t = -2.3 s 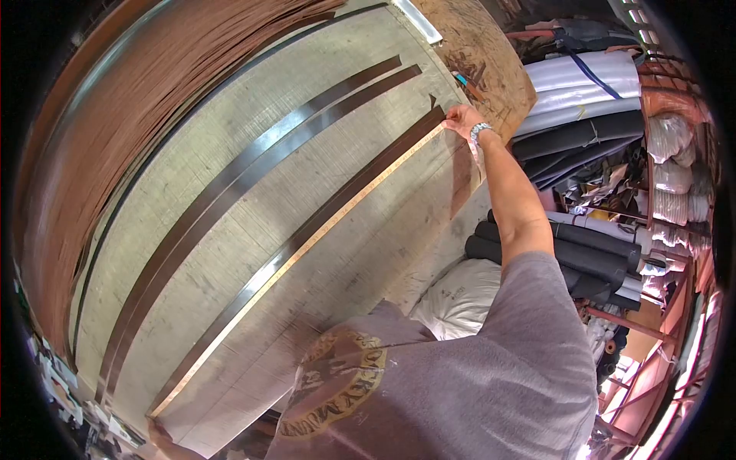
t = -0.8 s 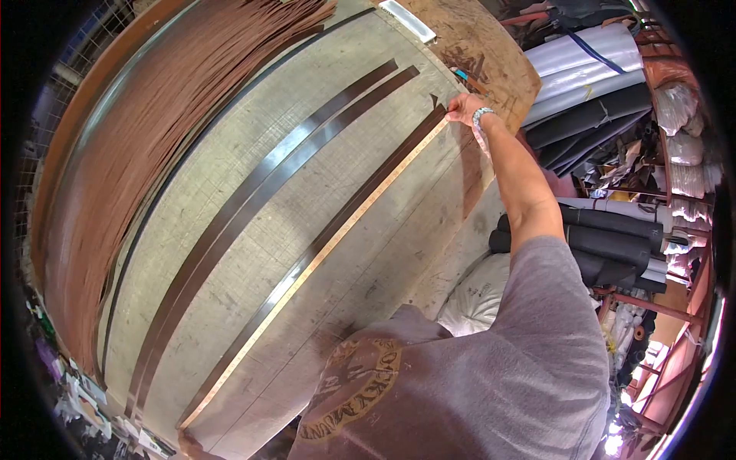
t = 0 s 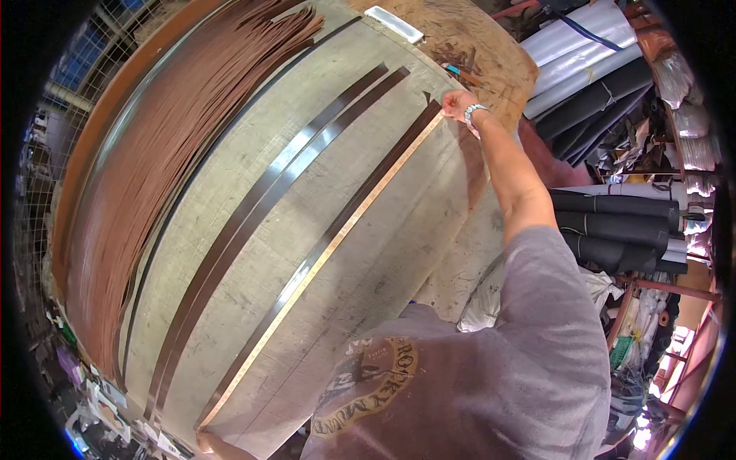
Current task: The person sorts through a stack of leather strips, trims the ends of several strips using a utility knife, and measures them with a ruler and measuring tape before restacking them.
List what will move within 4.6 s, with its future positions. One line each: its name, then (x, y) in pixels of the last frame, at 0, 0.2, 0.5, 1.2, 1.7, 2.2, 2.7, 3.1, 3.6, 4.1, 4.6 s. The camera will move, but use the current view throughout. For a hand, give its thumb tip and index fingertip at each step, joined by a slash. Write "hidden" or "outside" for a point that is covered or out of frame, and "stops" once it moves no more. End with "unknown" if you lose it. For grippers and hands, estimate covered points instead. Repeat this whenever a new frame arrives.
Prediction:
yellow measuring tape: (319, 263) (320, 261) (329, 247) (356, 211) (353, 219) (361, 211) (370, 210) (372, 213) stops
left hand: (192, 428)/(199, 430) (195, 427)/(202, 429) (186, 418)/(183, 423) (636, 186)/(643, 155) (452, 135)/(447, 124) (415, 148)/(406, 139) (422, 151)/(413, 143) (422, 153)/(415, 145) stops

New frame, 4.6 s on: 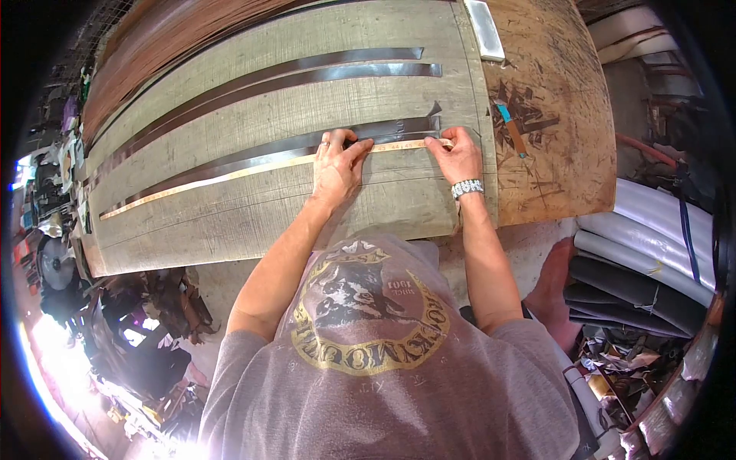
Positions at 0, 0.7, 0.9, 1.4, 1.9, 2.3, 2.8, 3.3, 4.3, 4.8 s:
yellow measuring tape: (265, 168) (262, 167) (262, 168) (265, 167) (226, 175) (241, 175) (147, 214) (243, 319) (281, 349) (281, 349)
shorter dark brown leather strip: (265, 159) (261, 157) (261, 157) (261, 157) (261, 157) (261, 157) (261, 157) (261, 157) (234, 153) (241, 160)
left hand: (365, 153)/(369, 143) (364, 151)/(364, 140) (382, 151)/(378, 145) (396, 146)/(381, 143) (395, 148)/(381, 140) (332, 181)/(328, 166) (177, 189)/(180, 170) (49, 293)/(50, 284) (139, 207)/(135, 198) (136, 206)/(131, 196)
right hand: (427, 140)/(445, 137) (414, 146)/(447, 131) (413, 147)/(446, 131) (412, 147)/(447, 131) (414, 142)/(447, 128) (426, 151)/(448, 134) unknown

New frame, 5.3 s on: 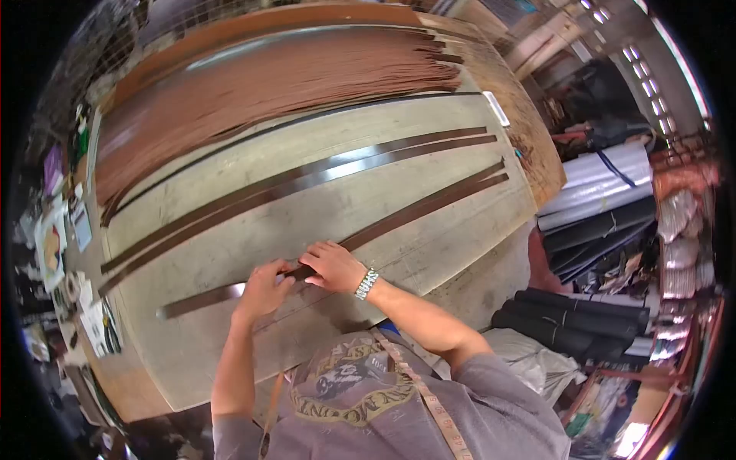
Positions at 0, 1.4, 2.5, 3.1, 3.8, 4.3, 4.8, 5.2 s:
shorter dark brown leather strip: (351, 244) (287, 168) (226, 147) (208, 156) (230, 152) (257, 135) (313, 120) (314, 126)
left hand: (287, 280)/(286, 270) (222, 199)/(217, 199) (122, 202)/(121, 192) (102, 212)/(89, 210) (102, 208)/(96, 198) (186, 164)/(173, 141) (186, 149)/(177, 132) (187, 146)/(177, 132)
right hand: (313, 282)/(305, 260) (400, 120)/(403, 103) (227, 138)/(227, 133) (215, 140)/(215, 133) (258, 119)/(254, 103) (264, 119)/(254, 101) (375, 96)/(368, 78) (415, 86)/(410, 70)

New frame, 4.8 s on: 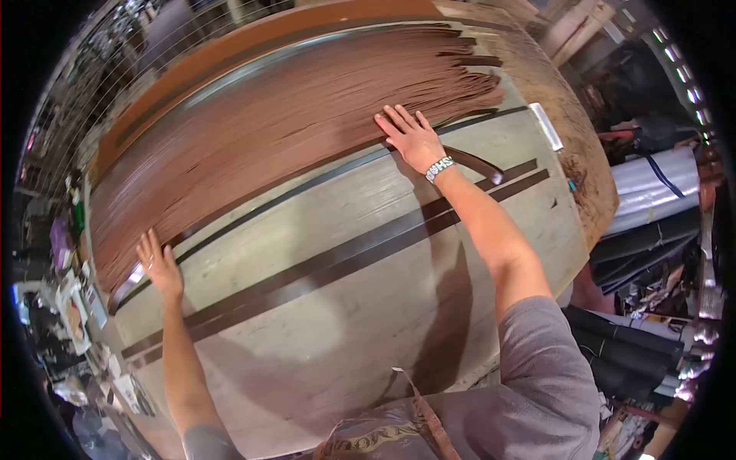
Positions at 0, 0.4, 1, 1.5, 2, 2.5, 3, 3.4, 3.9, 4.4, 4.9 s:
shorter dark brown leather strip: (316, 167) (331, 160) (312, 170) hidden hidden hidden hidden hidden hidden hidden hidden
long dark brown leather strip: (333, 255) (333, 255) (333, 255) (333, 255) (333, 255) (333, 255) (333, 255) (278, 278) (280, 279) (238, 303) (253, 319)
long dark brown leather strip: (340, 270) (340, 270) (340, 270) (340, 270) (340, 270) (299, 243) (300, 245) (317, 254) (309, 272) (274, 285) (277, 296)
thin black strip: (305, 187) (305, 187) (305, 187) (319, 179) (286, 165) stops
left hand: (165, 246)/(151, 230) (165, 244)/(151, 228) (168, 245)/(152, 228) (165, 253)/(147, 238) (223, 292)/(205, 271) (259, 334)/(236, 317) (201, 353)/(188, 341) (187, 352)/(176, 346) (189, 350)/(180, 341) (193, 352)/(187, 345) (159, 379)/(153, 366)
right hand: (387, 141)/(373, 117) (442, 113)/(433, 90) (470, 109)/(456, 89) (409, 232)/(397, 204) (413, 266)/(402, 242) (393, 271)/(384, 250) (387, 269)/(383, 254) (373, 277)/(372, 255) (328, 296)/(325, 281) (336, 290)/(336, 277) (322, 297)/(339, 281)

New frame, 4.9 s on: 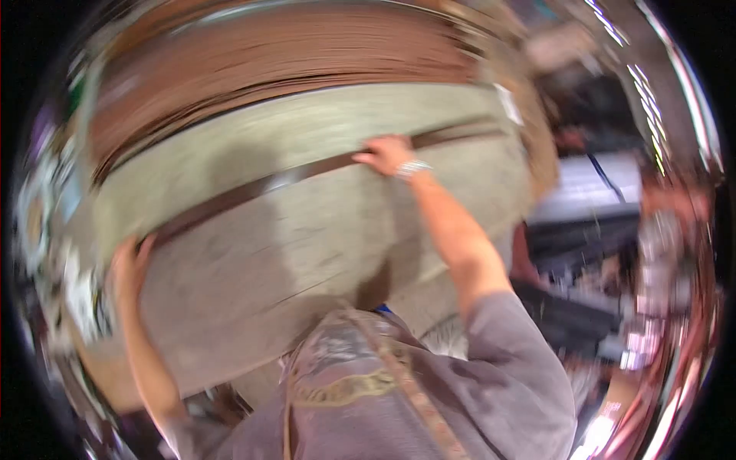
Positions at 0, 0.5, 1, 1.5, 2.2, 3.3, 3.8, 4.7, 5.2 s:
long dark brown leather strip: (282, 177) (367, 173) (428, 151) (472, 148) (529, 138) (529, 138) (529, 138) (529, 138) (534, 149)
long dark brown leather strip: (287, 179) (370, 179) (430, 160) (444, 158) (462, 149) (477, 146) (479, 145) (480, 146) (474, 150)
left hand: (153, 236)/(145, 226) (169, 247)/(142, 236) (409, 232)/(399, 209) (483, 149)/(480, 134) (495, 146)/(489, 138) (508, 143)/(506, 137) (509, 142)/(507, 136) (506, 149)/(502, 142) (508, 159)/(506, 152)
right hand: (357, 158)/(369, 152) (415, 159)/(419, 151) (494, 176)/(498, 160) (528, 157)/(531, 151) (543, 161)/(542, 161) (518, 148)/(513, 146) (519, 146)/(514, 144) (533, 151)/(525, 155) (521, 166)/(517, 163)

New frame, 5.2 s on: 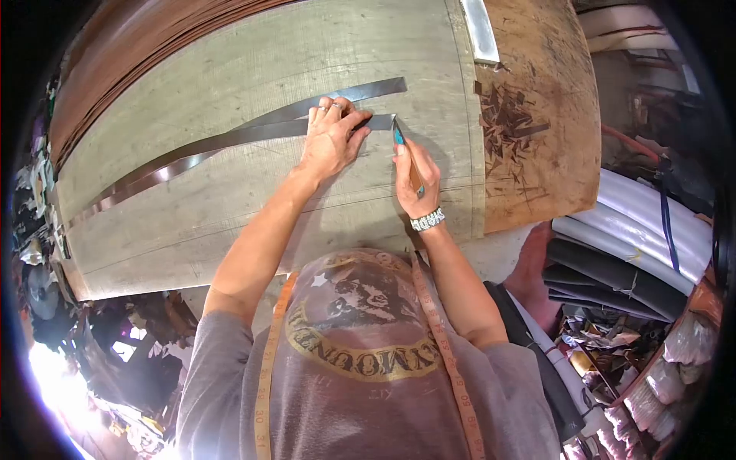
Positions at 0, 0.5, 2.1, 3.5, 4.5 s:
long dark brown leather strip: (236, 137) (224, 139) (230, 116) hidden (58, 241)
long dark brown leather strip: (265, 118) (265, 118) (231, 139) (73, 99) (100, 197)
utility knife with blue and brown handle: (406, 155) (398, 152) (525, 152) (525, 152) hidden
left hand: (365, 131)/(364, 115) (373, 130)/(373, 115) (360, 90)/(358, 80) unknown
right hand: (402, 150)/(401, 140) (395, 144)/(393, 137) (428, 90)/(430, 79) (317, 161)/(331, 154) (105, 188)/(103, 170)

